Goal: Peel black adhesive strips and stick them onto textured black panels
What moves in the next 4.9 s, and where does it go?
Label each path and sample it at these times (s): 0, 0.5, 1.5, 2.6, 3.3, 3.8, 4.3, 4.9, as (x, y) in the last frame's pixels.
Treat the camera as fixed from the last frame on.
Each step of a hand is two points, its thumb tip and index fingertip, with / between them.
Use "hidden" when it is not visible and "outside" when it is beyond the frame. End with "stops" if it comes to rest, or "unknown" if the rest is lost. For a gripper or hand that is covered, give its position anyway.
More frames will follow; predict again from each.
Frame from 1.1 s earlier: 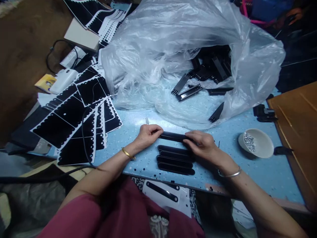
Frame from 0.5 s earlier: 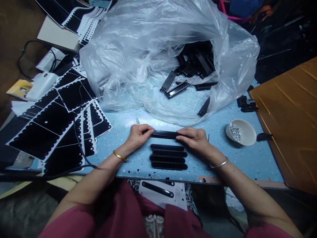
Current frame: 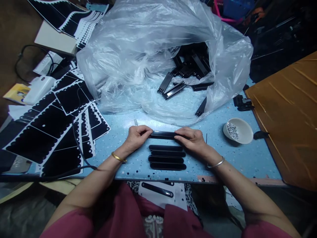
glossy black adhesive strip: (163, 134) (164, 134) (167, 134) (170, 135) (171, 134) (171, 133) (168, 135) (166, 144)
left hand: (152, 131)/(153, 134) (152, 132)/(152, 134) (161, 135)/(159, 128) (167, 139)/(166, 136) (167, 138)/(164, 135) (170, 136)/(165, 135) (161, 128)/(158, 135) (152, 147)/(154, 139)
right hand: (176, 137)/(173, 134) (171, 137)/(173, 131) (179, 133)/(179, 132) (175, 132)/(178, 136) (174, 131)/(180, 134) (179, 129)/(180, 139) (179, 132)/(179, 138) (181, 142)/(179, 140)

